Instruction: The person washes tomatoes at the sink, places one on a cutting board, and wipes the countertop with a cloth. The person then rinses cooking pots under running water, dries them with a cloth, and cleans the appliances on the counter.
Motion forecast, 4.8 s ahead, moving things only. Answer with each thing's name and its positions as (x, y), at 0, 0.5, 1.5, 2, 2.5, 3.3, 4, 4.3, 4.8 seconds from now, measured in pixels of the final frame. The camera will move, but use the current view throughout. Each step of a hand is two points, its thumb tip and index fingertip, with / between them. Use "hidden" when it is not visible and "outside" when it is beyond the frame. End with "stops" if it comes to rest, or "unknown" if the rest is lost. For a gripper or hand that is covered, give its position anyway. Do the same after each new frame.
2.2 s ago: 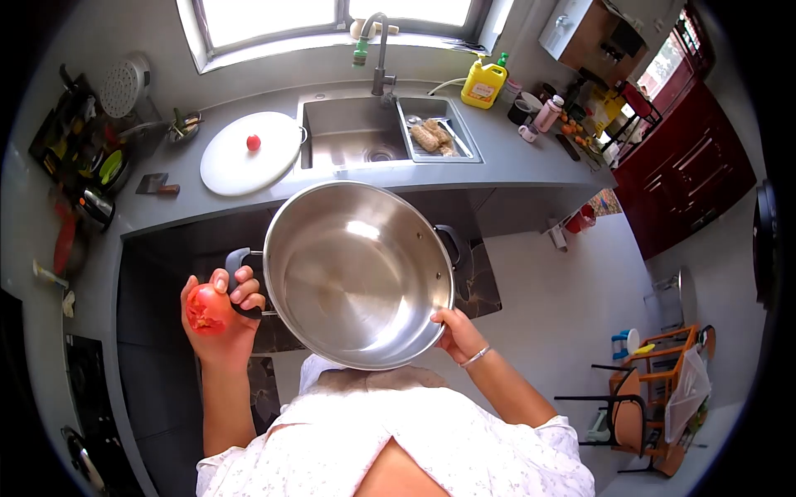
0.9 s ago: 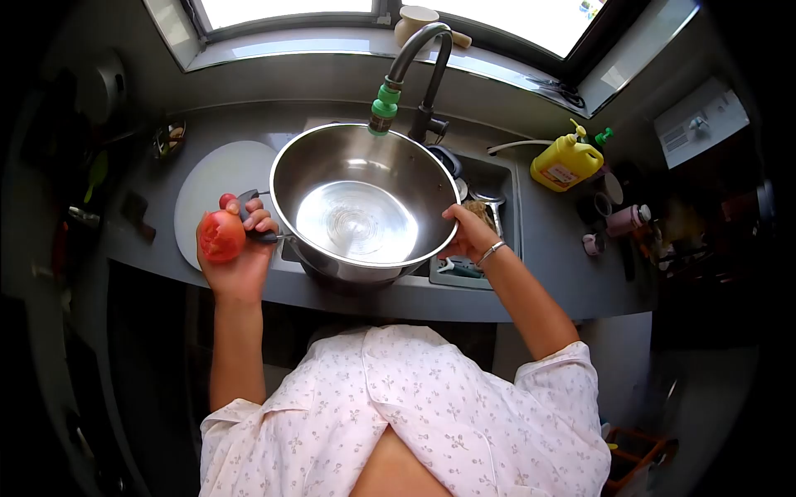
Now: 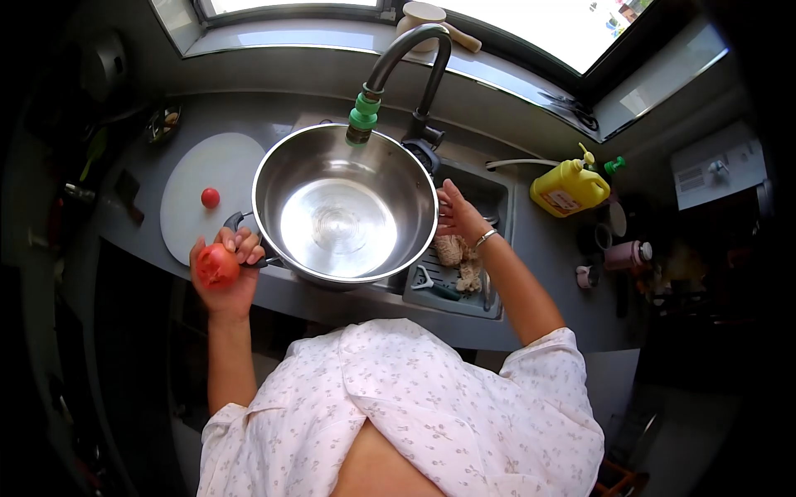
steel pot with black handles and maroon base: (345, 205) (339, 200) (337, 205) (339, 205) (340, 205) (342, 204) (311, 211) (319, 197) (292, 207)
large bitten tomato: (216, 265) (216, 267) (219, 271) (222, 272) (224, 272) (228, 272) (199, 321) (203, 289) (179, 301)
right hand: (445, 185)/(432, 199) (437, 132)/(440, 130) (449, 145)/(451, 142) (448, 148)/(450, 141) (446, 150)/(451, 141) (424, 152)/(434, 138) (400, 241)/(399, 229) (412, 228)/(409, 211) (388, 239)/(385, 228)

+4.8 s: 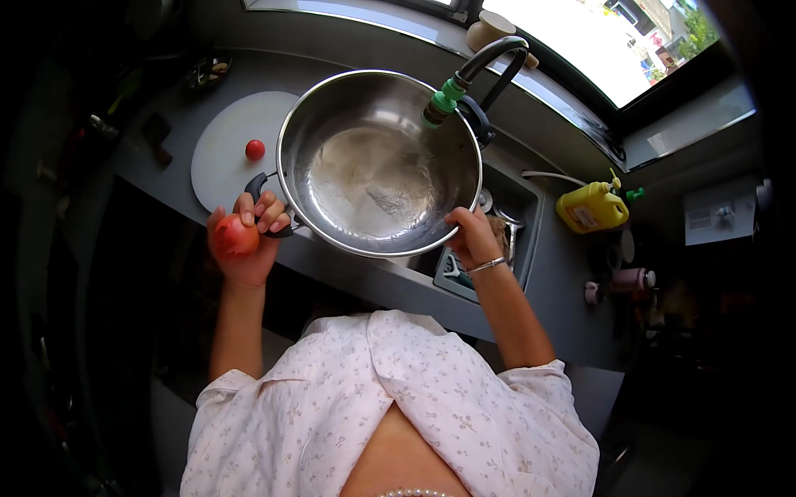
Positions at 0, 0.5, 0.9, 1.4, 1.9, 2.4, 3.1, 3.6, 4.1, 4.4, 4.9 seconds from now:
steel pot with black handles and maroon base: (379, 164) (358, 172) (371, 162) (361, 137) (337, 130) (320, 186) (208, 477) (192, 492) outside outside outside
large bitten tomato: (235, 236) (225, 205) (371, 156) (488, 223) (504, 271) (425, 401) outside outside outside outside outside
left hand: (214, 207)/(241, 227) (183, 149)/(229, 185) (346, 83)/(385, 142) (492, 182)/(482, 222) (523, 248)/(490, 271) (456, 389)/(448, 371) outside outside outside outside unknown
right hand: (451, 215)/(447, 206) (419, 217)/(401, 220) (389, 238)/(374, 242) (347, 232)/(354, 239) (330, 235)/(335, 242) (365, 263)/(359, 269) (290, 408)/(275, 408) (213, 428)/(223, 432) (190, 458)/(206, 455) (191, 470)/(191, 467) outside

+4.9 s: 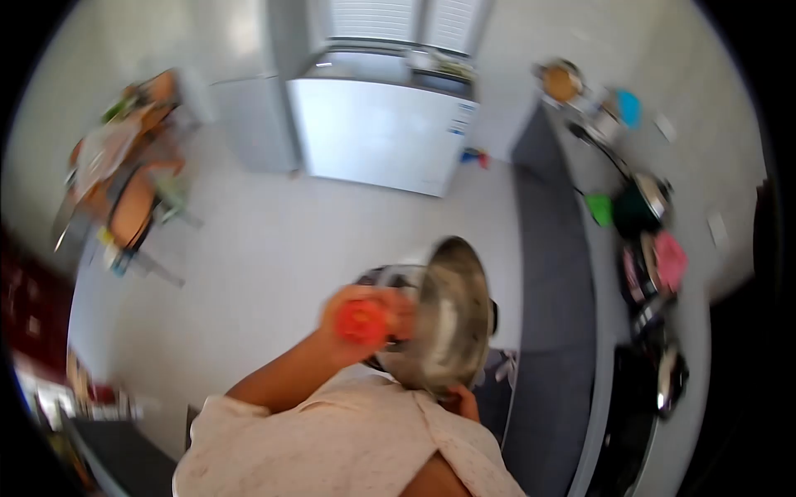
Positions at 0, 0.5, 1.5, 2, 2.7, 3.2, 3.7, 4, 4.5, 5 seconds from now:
steel pot with black handles and maroon base: (432, 317) (513, 206) (585, 139) (606, 148) stops
large bitten tomato: (362, 322) (463, 176) (524, 94) (544, 94) (562, 86) (558, 72) (550, 49) (557, 56) (579, 75) (588, 85)
left hand: (367, 284)/(389, 318) (456, 149)/(466, 175) (521, 86)/(528, 94) (542, 88)/(548, 95) (561, 80)/(564, 85) (556, 63)/(561, 70) (544, 41)/(550, 43) (551, 51)/(553, 53) (576, 69)/(580, 72) (586, 79)/(592, 83)
right hand: (452, 386)/(440, 380) (532, 261)/(520, 254) (600, 152)/(597, 153) (611, 150)/(610, 155) (612, 144)/(605, 151) (546, 61)/(545, 60) (555, 60)/(553, 59) (551, 58)/(547, 53) (575, 80)/(571, 75) (566, 84)/(564, 81)

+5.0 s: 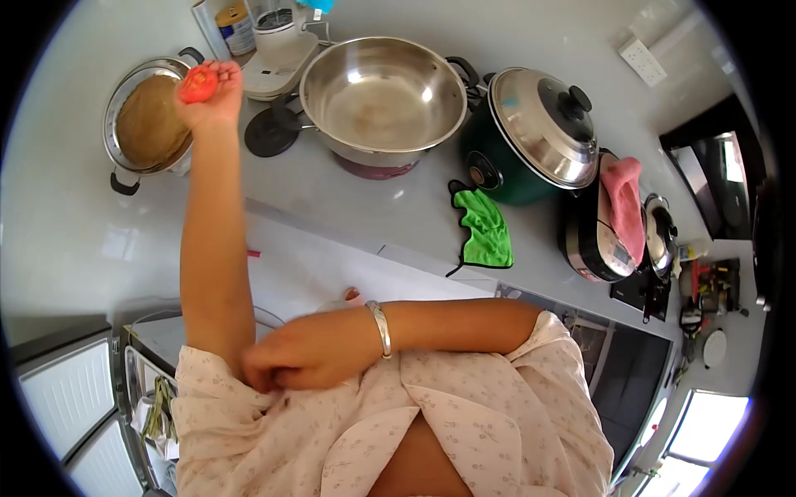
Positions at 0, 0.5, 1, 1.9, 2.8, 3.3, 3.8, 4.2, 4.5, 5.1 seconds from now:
large bitten tomato: (198, 84) (223, 191) (257, 329) outside outside (407, 492) outside outside outside hidden
green cloth with black trim: (483, 229) (483, 229) (483, 229) hidden (505, 271) (436, 228) (398, 234) (398, 229) (394, 305) (385, 428)
left hand: (178, 84)/(197, 68) (190, 181)/(225, 165) (214, 327)/(254, 305) outside outside outside/(388, 486) outside unknown
right hand: (286, 375)/(269, 377) (400, 272)/(391, 267) (414, 319)/(398, 316) outside (454, 282)/(455, 254) (414, 248)/(404, 222) (397, 249)/(374, 236) (399, 257)/(394, 239) (400, 377)/(392, 367) (374, 411)/(375, 409)

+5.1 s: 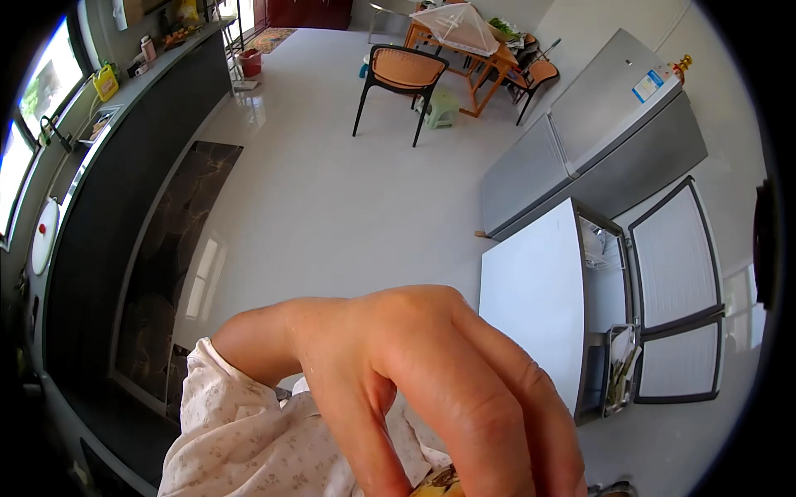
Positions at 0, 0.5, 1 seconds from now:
large bitten tomato: (438, 486) (552, 196) (263, 17)
green cloth with black trim: (473, 439) (466, 351) hidden
left hand: outside (580, 276)/(649, 178) (240, 55)/outside
right hand: (468, 433)/(466, 433) (483, 353)/(480, 352) (456, 278)/(453, 276)

